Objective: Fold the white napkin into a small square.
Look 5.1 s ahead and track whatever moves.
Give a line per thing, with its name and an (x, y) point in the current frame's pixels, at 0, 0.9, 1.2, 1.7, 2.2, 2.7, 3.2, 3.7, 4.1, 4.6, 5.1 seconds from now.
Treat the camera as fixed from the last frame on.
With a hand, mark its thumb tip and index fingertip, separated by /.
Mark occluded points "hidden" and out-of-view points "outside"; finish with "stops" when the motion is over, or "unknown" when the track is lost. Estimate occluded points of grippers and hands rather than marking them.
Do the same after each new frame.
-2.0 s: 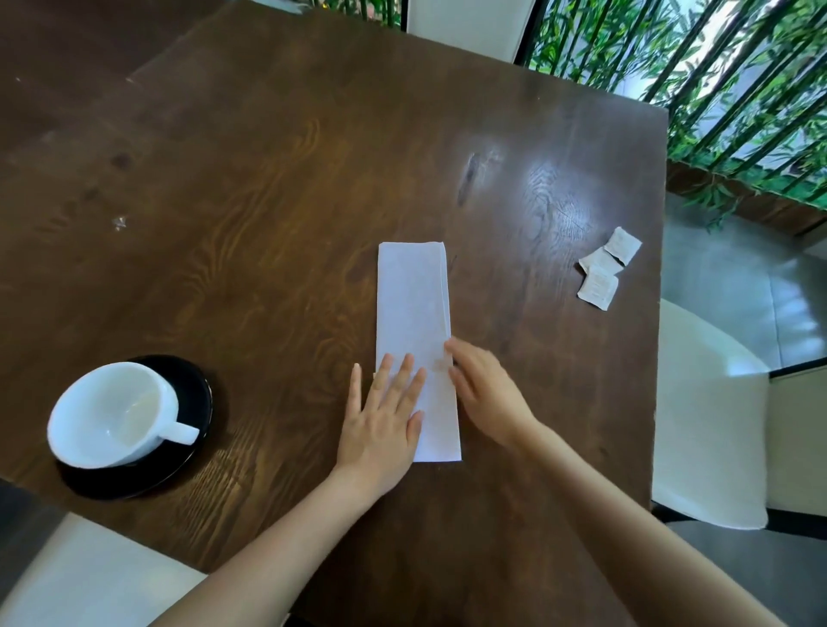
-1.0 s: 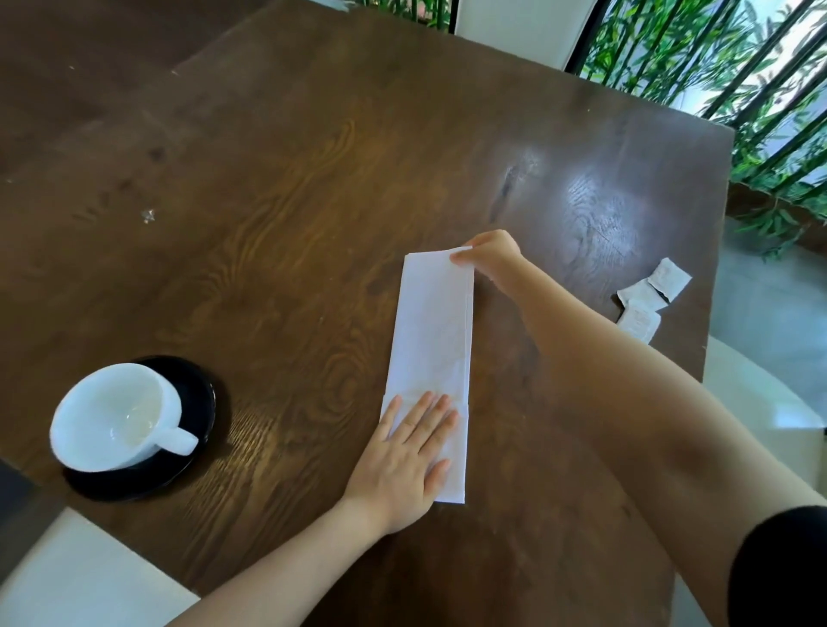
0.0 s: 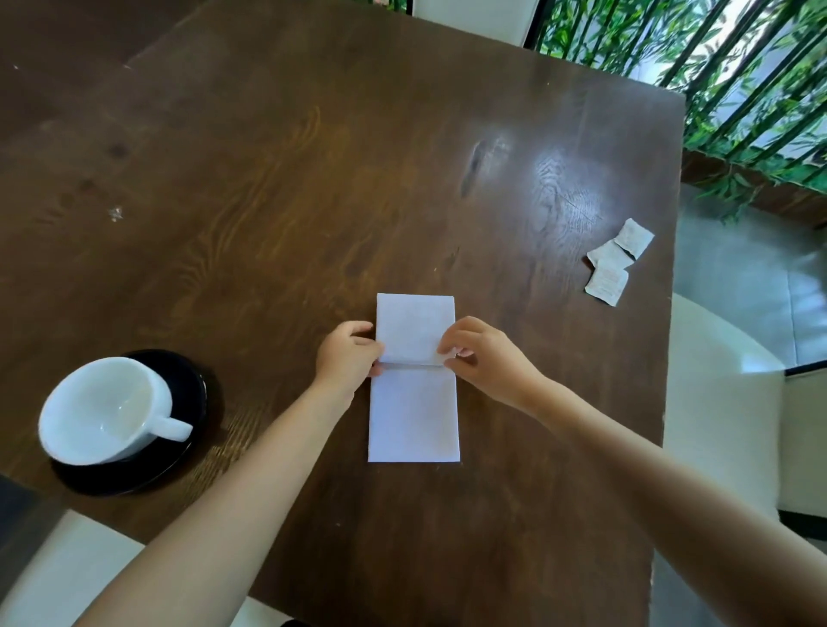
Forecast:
white napkin: (415, 375) (416, 377) (416, 377) (415, 375) (421, 338) (414, 329) stops
left hand: (378, 343)/(369, 325) (404, 371)/(402, 330) (404, 387)/(393, 335) (386, 455)/(397, 442) (395, 348)/(408, 334) (386, 286)/(397, 283) (412, 311)/(406, 282) (420, 317)/(409, 282) (409, 318)/(395, 279) (404, 319)/(391, 276) (395, 392)/(399, 388)
right hand: (451, 359)/(441, 356) (434, 396)/(441, 346) (435, 396)/(441, 346) (447, 375)/(438, 343) (476, 330)/(445, 339) (454, 302)/(448, 310) (457, 311)/(456, 307) (441, 313)/(440, 282) (443, 320)/(442, 287) (441, 320)/(441, 285) (444, 296)/(435, 288)

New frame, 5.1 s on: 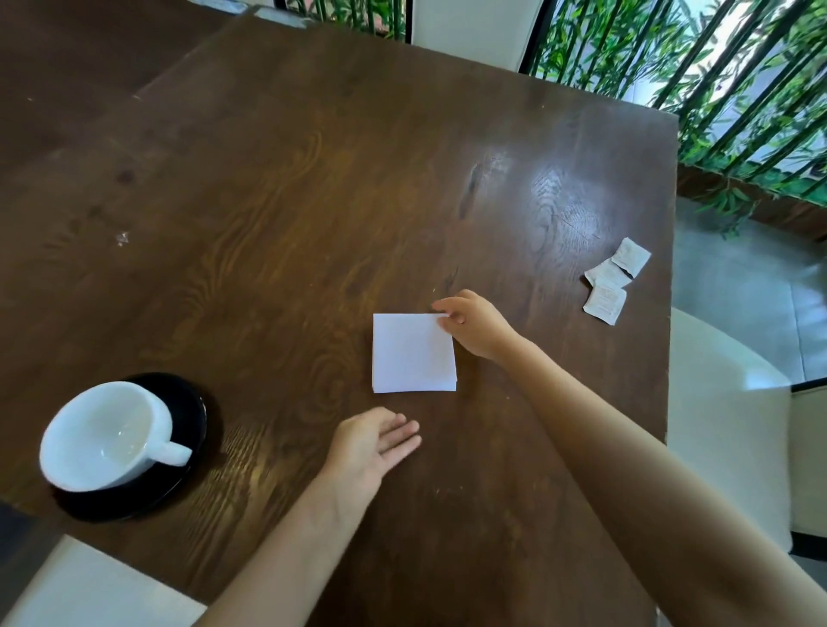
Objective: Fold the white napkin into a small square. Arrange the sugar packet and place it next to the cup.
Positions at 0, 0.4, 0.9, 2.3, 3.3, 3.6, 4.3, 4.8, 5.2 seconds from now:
white napkin: (413, 353) (405, 375) (352, 425) (279, 520) (293, 538) (298, 539) hidden hidden hidden
left hand: (394, 415)/(398, 410) (397, 405)/(373, 384) (315, 461)/(309, 430) (207, 561)/(217, 542) (242, 500)/(265, 483) (407, 397)/(420, 390) (602, 302)/(584, 288) (596, 294)/(594, 285) (598, 268)/(600, 264)
right hand: (442, 317)/(434, 309) (447, 372)/(453, 375) (389, 455)/(391, 468) (292, 573)/(290, 592) (379, 515)/(383, 533) (489, 440)/(489, 445) (632, 311)/(636, 302) (621, 299)/(628, 297) (630, 274)/(627, 272)

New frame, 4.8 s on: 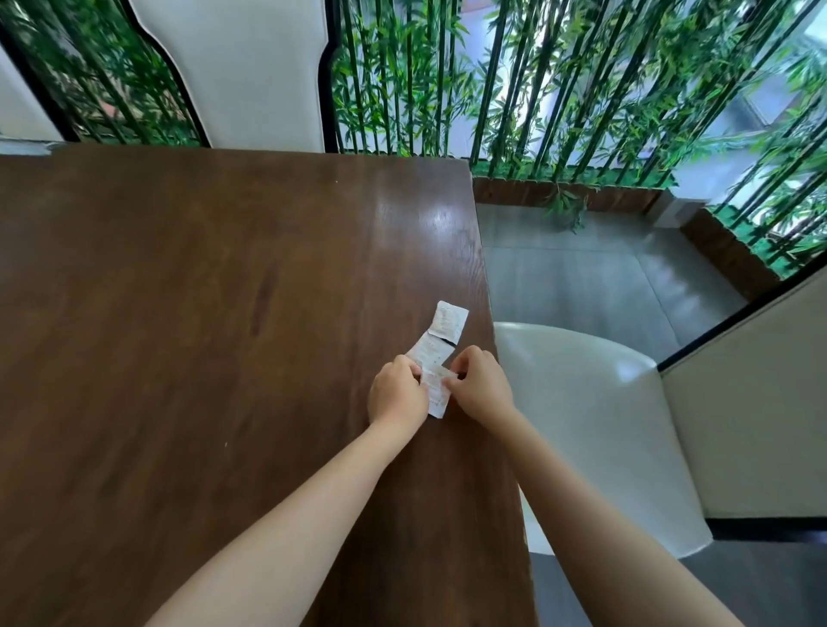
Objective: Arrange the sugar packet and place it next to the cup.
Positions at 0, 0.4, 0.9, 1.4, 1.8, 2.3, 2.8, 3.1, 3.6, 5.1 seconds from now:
bunch of sugar packets: (435, 362) (436, 349) (428, 369) (445, 319) (447, 317) (439, 333) (418, 331) (361, 371) (235, 556) hidden
left hand: (420, 379)/(416, 368) (415, 349)/(416, 342) (417, 362)/(410, 351) (440, 309)/(433, 300) (433, 305)/(426, 296) (424, 319)/(417, 299) (462, 360)/(421, 306) (417, 404)/(410, 361) (296, 584)/(291, 555) unknown
right hand: (448, 375)/(454, 370) (449, 344)/(448, 340) (440, 354)/(442, 354) (451, 300)/(449, 301) (447, 293)/(447, 293) (442, 314)/(441, 312) (425, 318)/(424, 317) (369, 270)/(365, 294) (172, 481)/(183, 474) unknown

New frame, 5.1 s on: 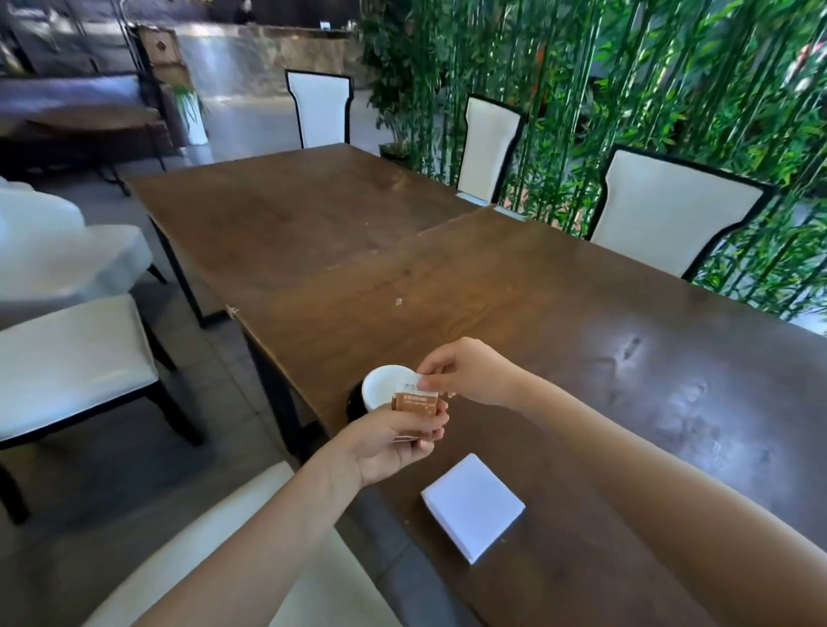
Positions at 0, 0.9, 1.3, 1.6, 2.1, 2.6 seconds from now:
bunch of sugar packets: (415, 411) (354, 342) (358, 354) stops
left hand: (450, 425)/(451, 410) (363, 362)/(347, 347) (360, 367)/(349, 356) (363, 371)/(341, 347) (356, 371)/(345, 353) (353, 373)/(333, 345)
right hand: (417, 381)/(415, 382) (366, 332)/(366, 336) (368, 349)/(371, 354) (372, 343)/(374, 343) (377, 344)/(369, 347) (384, 343)/(380, 343)

